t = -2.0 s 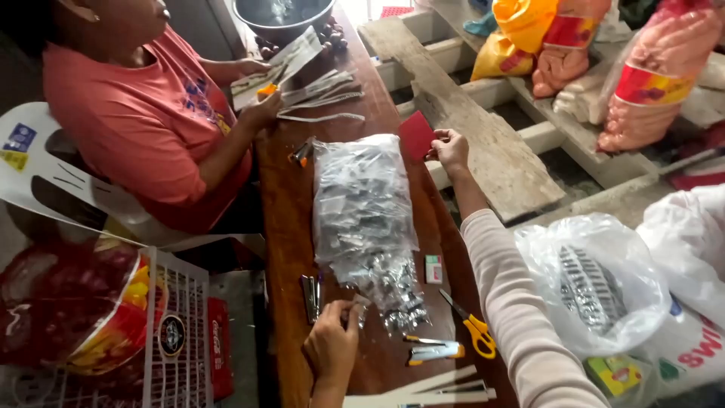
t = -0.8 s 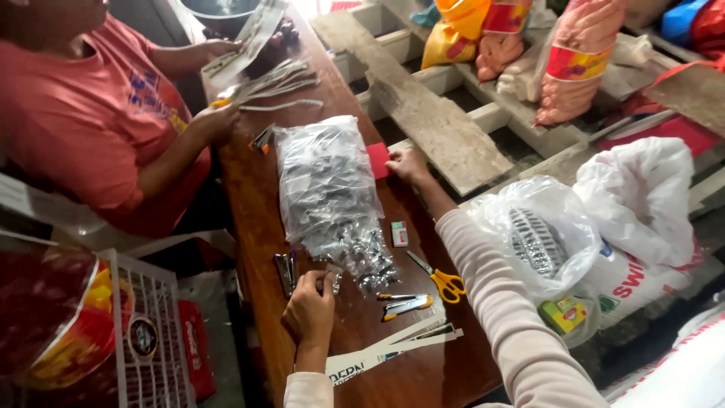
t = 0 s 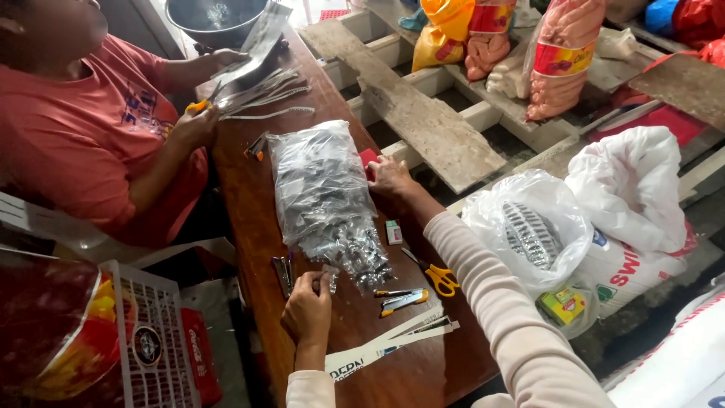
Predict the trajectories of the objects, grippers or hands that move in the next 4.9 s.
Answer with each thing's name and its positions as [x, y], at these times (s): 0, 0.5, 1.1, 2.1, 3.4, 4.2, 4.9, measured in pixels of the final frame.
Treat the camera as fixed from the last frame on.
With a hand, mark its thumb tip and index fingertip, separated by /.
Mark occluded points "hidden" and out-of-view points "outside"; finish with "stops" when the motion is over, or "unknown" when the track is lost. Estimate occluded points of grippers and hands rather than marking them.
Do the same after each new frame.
small clear plastic packet: [327, 278] [330, 276] [329, 290] [371, 281] [377, 287] [393, 276] [385, 277]
long white paper strip: hidden hidden hidden hidden hidden [385, 353] [357, 298]
left hand: [328, 275]/[322, 281] [329, 278]/[324, 279] [338, 282]/[332, 283] [352, 284]/[354, 283] [379, 288]/[369, 281] [409, 360]/[397, 355] [371, 303]/[375, 298]
right hand: [363, 182]/[370, 172] [381, 188]/[379, 158] [374, 246]/[361, 237] [376, 269]/[378, 269] [378, 285]/[373, 278] [394, 263]/[391, 264] [385, 265]/[383, 263]

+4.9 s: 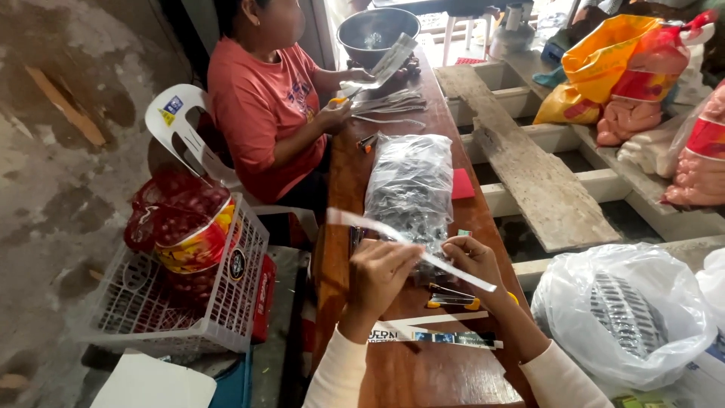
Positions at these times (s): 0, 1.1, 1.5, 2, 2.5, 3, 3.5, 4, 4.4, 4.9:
small clear plastic packet: [439, 260] [417, 290] [418, 289] [425, 286] [422, 272] [416, 288] [418, 291] [418, 293] [425, 289] [427, 288]
long white paper strip: [410, 247] [408, 224] [407, 219] [444, 216] [391, 202] [412, 213] [413, 216] [412, 217] [415, 223] [411, 225]
left hand: [420, 257]/[424, 252] [415, 250]/[409, 242] [422, 252]/[414, 247] [427, 256]/[424, 251] [399, 242]/[397, 242] [416, 250]/[413, 247] [416, 249]/[414, 247] [415, 248]/[414, 247] [419, 278]/[422, 278] [418, 276]/[421, 275]
right hand: [443, 248]/[442, 247] [419, 281]/[418, 276] [418, 282]/[418, 280] [424, 277]/[422, 276] [430, 270]/[430, 262] [420, 283]/[420, 279] [423, 285]/[421, 284] [422, 287]/[420, 287] [428, 282]/[426, 282] [433, 276]/[429, 277]

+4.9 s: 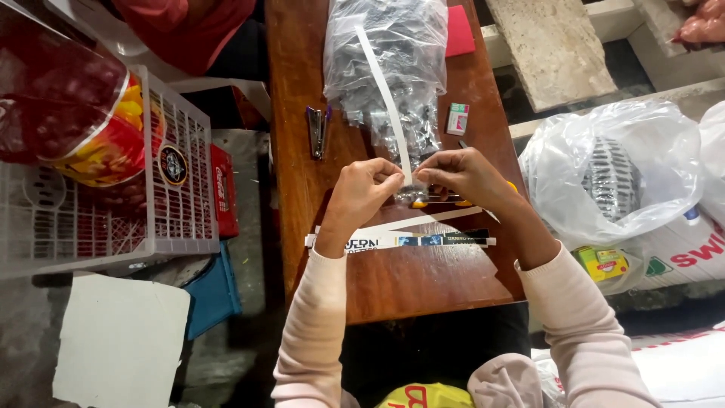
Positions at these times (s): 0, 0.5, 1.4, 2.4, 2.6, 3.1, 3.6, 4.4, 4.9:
small clear plastic packet: [412, 190] [414, 192] [412, 194] [419, 195] [419, 195] [416, 196] [407, 195] [394, 180] [387, 171]
long white paper strip: [390, 104] [390, 106] [398, 103] [405, 103] [405, 103] [399, 106] [390, 105] [363, 104] [352, 108]
orange and black stapler: [434, 201] [434, 201] [434, 201] [434, 201] [434, 201] [434, 201] [430, 203] [433, 180] [392, 234]
left hand: [402, 178]/[406, 174] [404, 180]/[407, 178] [403, 179]/[406, 176] [409, 187]/[413, 184] [409, 188]/[413, 185] [410, 190]/[412, 185] [401, 184]/[402, 181] [387, 170]/[389, 166] [374, 165]/[377, 162]
right hand: [420, 175]/[415, 175] [419, 180]/[416, 180] [415, 181]/[413, 181] [415, 173]/[416, 176] [415, 173]/[416, 177] [421, 171]/[418, 169] [429, 223]/[429, 185] [422, 196]/[425, 166] [403, 249]/[391, 225]

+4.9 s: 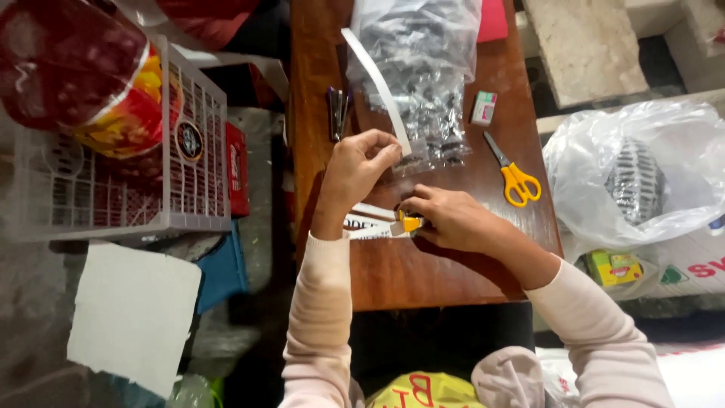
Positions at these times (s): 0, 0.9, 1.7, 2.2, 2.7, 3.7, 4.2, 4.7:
small clear plastic packet: [412, 155] [448, 192] [438, 192] [436, 191] [438, 193] [440, 191] [441, 190] [434, 190]
long white paper strip: [382, 87] [434, 97] [424, 93] [423, 95] [424, 95] [438, 88] [438, 89] [426, 87]
orange and black stapler: [412, 221] [478, 147] [466, 159] [468, 157] [464, 163] [470, 153] [470, 154] [457, 170]
left hand: [400, 148]/[403, 146] [441, 188]/[444, 183] [434, 181]/[434, 179] [431, 180]/[432, 178] [434, 183]/[433, 183] [434, 181]/[437, 179] [435, 180]/[438, 179] [428, 178]/[431, 176]
right hand: [421, 237]/[410, 213] [447, 160]/[454, 138] [438, 175]/[442, 156] [442, 176]/[445, 160] [442, 183]/[442, 161] [438, 168]/[446, 149] [439, 169]/[447, 148] [454, 188]/[444, 159]

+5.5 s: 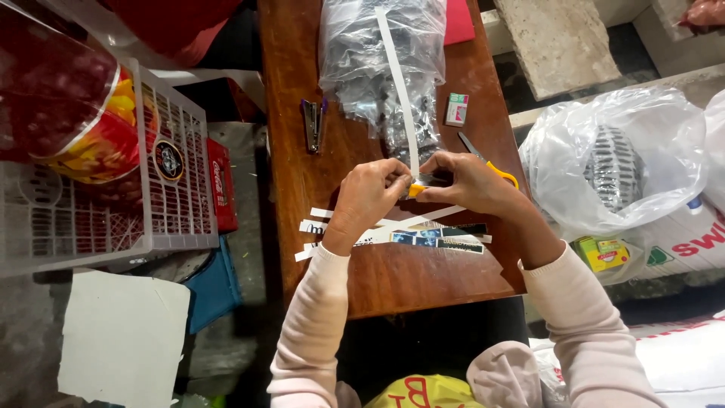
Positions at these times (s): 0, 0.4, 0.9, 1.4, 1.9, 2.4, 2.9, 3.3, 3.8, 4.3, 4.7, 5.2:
small clear plastic packet: [415, 185] [417, 178] [419, 170] hidden hidden hidden [406, 166] [423, 191] [434, 199] [452, 186] [444, 192] [455, 215]
long white paper strip: [402, 95] [405, 91] [417, 85] [421, 91] [419, 92] [418, 91] [365, 72] [426, 69] [466, 81] [481, 56] [464, 52] [517, 98]
orange and black stapler: [426, 185] [421, 179] [426, 172] [440, 168] [433, 168] [439, 167] [421, 188] [432, 187] [447, 186] stops
left hand: [409, 180]/[411, 177] [408, 176]/[411, 173] [420, 189]/[416, 162] [435, 185]/[431, 158] [434, 182]/[429, 161] [430, 180]/[427, 162] [399, 147]/[398, 142] [425, 169]/[425, 161] [440, 178]/[442, 169] [433, 178]/[442, 164] [444, 177]/[441, 171] [460, 203]/[455, 209]
right hand: [421, 199]/[419, 175] [416, 191]/[418, 170] [414, 192]/[417, 170] [427, 186]/[429, 169] [429, 183]/[430, 166] [427, 185]/[431, 168] [424, 199]/[426, 174] [425, 169]/[420, 159] [443, 140]/[443, 145] [454, 126]/[454, 123] [436, 161]/[443, 158] [498, 118]/[495, 122]

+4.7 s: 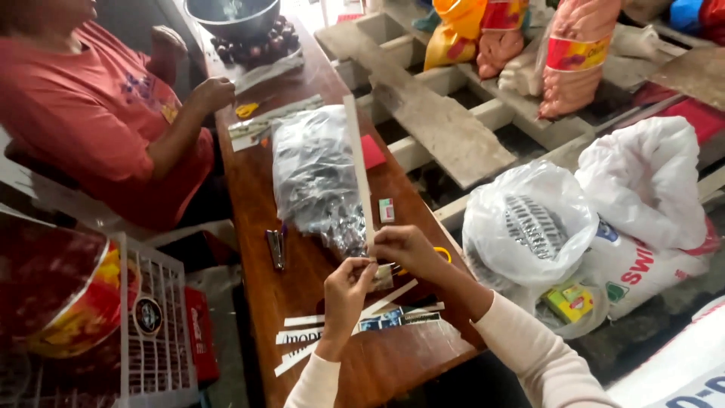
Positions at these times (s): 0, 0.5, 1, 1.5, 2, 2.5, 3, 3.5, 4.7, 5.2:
small clear plastic packet: [381, 275] [393, 291] [398, 285] [421, 232] [411, 246] [394, 278] [378, 294] [343, 275] hidden [330, 289]
long white paper strip: [362, 179] [405, 198] [410, 193] [498, 141] [459, 138] [329, 200] [306, 220] [263, 221] [268, 208] [271, 217]
left hand: [378, 264]/[376, 261] [395, 281]/[393, 287] [397, 280]/[392, 281] [390, 277]/[397, 273] [398, 282]/[401, 279] [344, 262]/[352, 243] [346, 256]/[349, 259] [315, 248]/[312, 246] [320, 243]/[319, 242] [300, 248]/[302, 244]
right hand: [366, 253]/[370, 250] [395, 214]/[395, 217] [397, 262]/[391, 269] [442, 197]/[427, 198] [418, 212]/[405, 212] [378, 249]/[375, 248] [360, 274]/[361, 277] [325, 258]/[318, 243] [280, 273]/[273, 267] [372, 269]/[370, 261]

